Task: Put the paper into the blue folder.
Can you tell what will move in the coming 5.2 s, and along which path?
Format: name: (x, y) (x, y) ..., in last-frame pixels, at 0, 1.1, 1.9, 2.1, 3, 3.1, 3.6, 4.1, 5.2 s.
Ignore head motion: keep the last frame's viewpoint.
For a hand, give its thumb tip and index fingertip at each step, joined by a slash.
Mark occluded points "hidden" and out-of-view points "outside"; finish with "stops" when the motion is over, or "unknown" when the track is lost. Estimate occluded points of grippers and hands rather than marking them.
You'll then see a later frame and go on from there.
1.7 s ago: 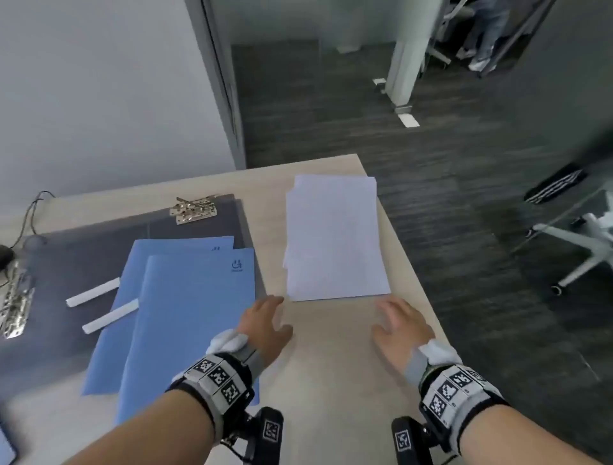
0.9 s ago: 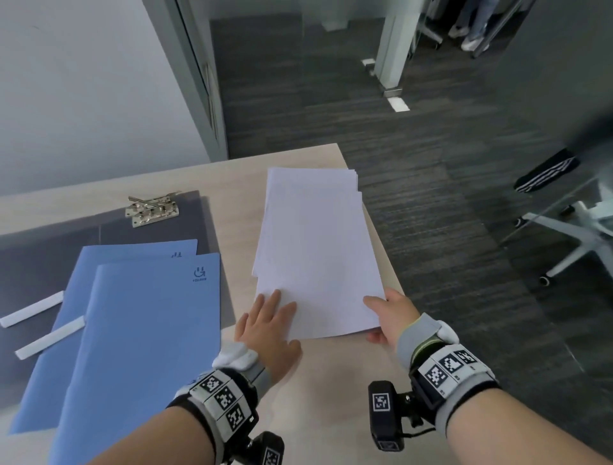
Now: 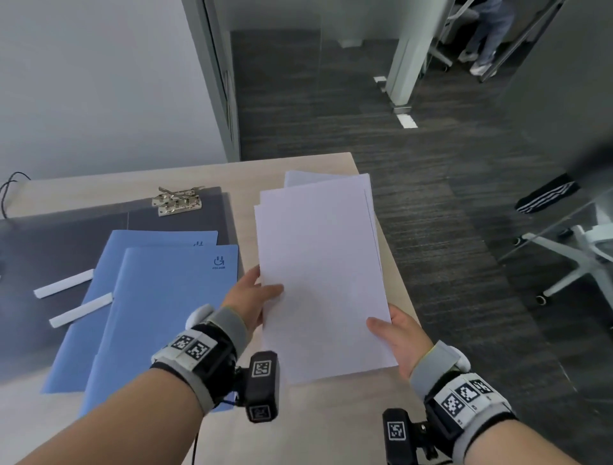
white paper sheets: (323, 280) (314, 302) (317, 310) (289, 315) (257, 308) (264, 302) (311, 271) (214, 307) hidden
blue folder: (163, 316) (163, 316) (163, 316) (163, 316) (169, 330) (176, 328) (187, 314) (141, 318) (206, 312)
left hand: (280, 290)/(270, 268) (267, 326)/(267, 304) (266, 323)/(274, 325) (249, 324)/(251, 325) (158, 431)/(147, 353) (156, 435)/(147, 355) (116, 407)/(121, 346) (101, 388)/(100, 377) (136, 374)/(143, 356)
right hand: (368, 321)/(360, 307) (346, 332)/(344, 321) (349, 342)/(345, 339) (339, 342)/(330, 335) (291, 339)/(292, 329) (292, 334)/(295, 325) (313, 315)/(318, 314) (257, 329)/(254, 324) unknown

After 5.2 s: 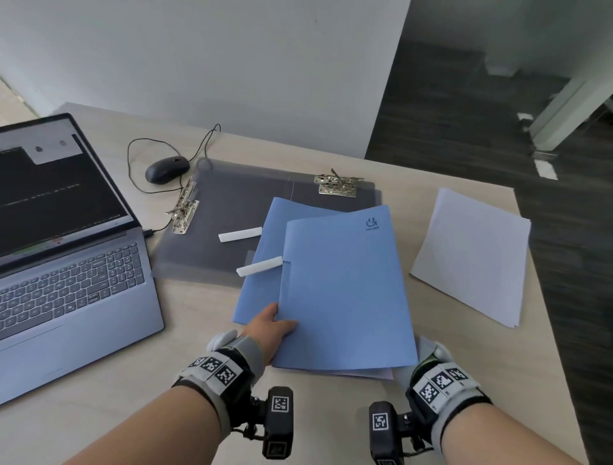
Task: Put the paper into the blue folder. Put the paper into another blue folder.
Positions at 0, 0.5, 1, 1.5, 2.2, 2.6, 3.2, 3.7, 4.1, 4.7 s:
blue folder: (343, 292) (337, 294) (356, 308) (351, 320) (346, 323) (392, 379) (415, 410) stops
white paper sheets: (474, 254) (474, 254) (474, 254) (474, 254) (474, 254) (474, 254) (474, 254) (474, 254) (509, 255) (503, 264)
left hand: (297, 322)/(296, 309) (290, 334)/(292, 308) (307, 331)/(303, 318) (298, 291)/(281, 293) (299, 308)/(300, 298) (350, 350)/(349, 329) (408, 307)/(410, 310) (420, 284)/(422, 279) (427, 290)/(428, 277) (418, 281)/(419, 277)

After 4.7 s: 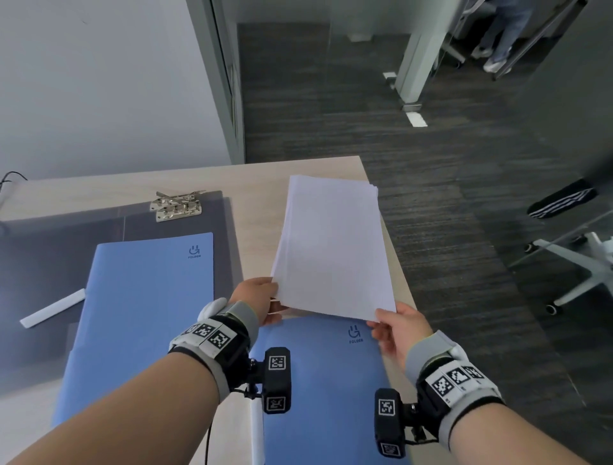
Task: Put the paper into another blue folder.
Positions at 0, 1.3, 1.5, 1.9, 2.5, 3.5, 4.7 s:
white paper sheets: (332, 247) (281, 312) (287, 322) (289, 317) (304, 311) (300, 311) (259, 261)
blue folder: (146, 314) (146, 314) (146, 314) (146, 314) (146, 314) (146, 314) (159, 302)
left hand: (274, 287)/(278, 280) (219, 368)/(226, 343) (220, 375)/(224, 348) (227, 352)/(226, 347) (237, 333)/(231, 317) (240, 336)/(238, 330) (63, 415)/(77, 352)
right hand: (378, 314)/(374, 309) (318, 358)/(311, 345) (319, 359)/(319, 340) (325, 355)/(317, 346) (328, 342)/(327, 338) (323, 340)/(320, 330) (262, 309)/(264, 306)

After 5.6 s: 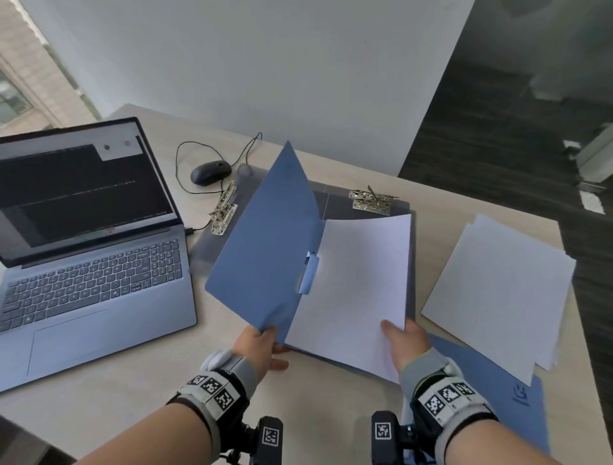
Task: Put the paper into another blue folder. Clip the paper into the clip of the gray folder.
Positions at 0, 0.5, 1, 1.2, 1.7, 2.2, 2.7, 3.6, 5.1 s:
white paper sheets: (357, 288) (354, 289) (377, 378) (369, 375) hidden hidden hidden hidden hidden
blue folder: (292, 268) (297, 266) (351, 298) (344, 301) (349, 309) (367, 331) (388, 337) (457, 445) (440, 426)
left hand: (270, 329)/(274, 320) (272, 349)/(289, 329) (306, 327)/(303, 314) (295, 334)/(297, 311) (298, 338)/(296, 317) (308, 295)/(292, 279) (341, 317)/(332, 309) (413, 380)/(409, 391) (461, 292)/(447, 275)
right hand: (385, 322)/(383, 324) (380, 321)/(376, 321) (382, 330)/(373, 321) (394, 326)/(386, 338) (388, 335)/(384, 320) (420, 354)/(410, 333) (444, 369)/(437, 348) (550, 445)/outside (550, 361)/(546, 343)

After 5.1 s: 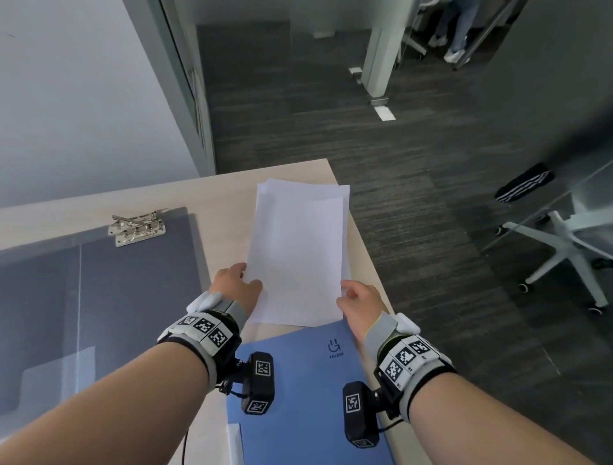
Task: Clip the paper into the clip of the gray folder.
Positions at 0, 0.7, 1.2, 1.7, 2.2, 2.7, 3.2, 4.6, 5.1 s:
white paper sheets: (299, 257) (297, 252) (295, 249) (271, 257) (293, 313) (265, 318) (116, 351) (136, 312) (139, 313)
left hand: (254, 280)/(244, 266) (250, 273)/(252, 270) (246, 270)/(246, 263) (229, 295)/(219, 289) (242, 344)/(242, 333) (214, 371)/(212, 339) (22, 410)/(30, 395) (78, 336)/(88, 327) (80, 316)/(82, 312)
right hand: (342, 299)/(339, 282) (333, 296)/(333, 277) (331, 297)/(342, 271) (344, 281)/(336, 289) (337, 325)/(329, 314) (297, 327)/(299, 315) (166, 360)/(182, 327) (188, 290)/(178, 282) (193, 287)/(189, 275)

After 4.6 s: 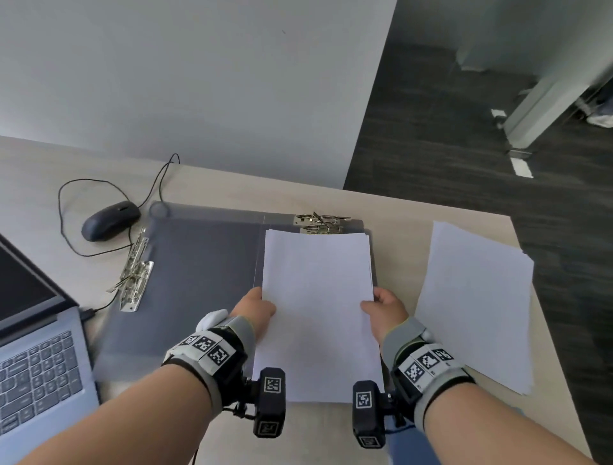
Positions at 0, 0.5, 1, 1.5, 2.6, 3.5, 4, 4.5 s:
white paper sheets: (317, 312) (318, 313) (325, 320) (323, 313) (327, 265) (323, 312) (321, 310) (319, 300)
left hand: (264, 313)/(270, 306) (274, 296)/(270, 291) (318, 237)/(311, 207) (282, 261)/(280, 240) (276, 274)/(277, 266) (263, 312)/(270, 293) (263, 316)/(268, 300) (265, 302)/(268, 287)
right hand: (363, 308)/(357, 297) (364, 305)/(360, 291) (366, 302)/(361, 289) (365, 306)/(363, 292) (376, 295)/(369, 274) (367, 318)/(368, 311) (365, 310)/(370, 302) (364, 300)/(363, 294)

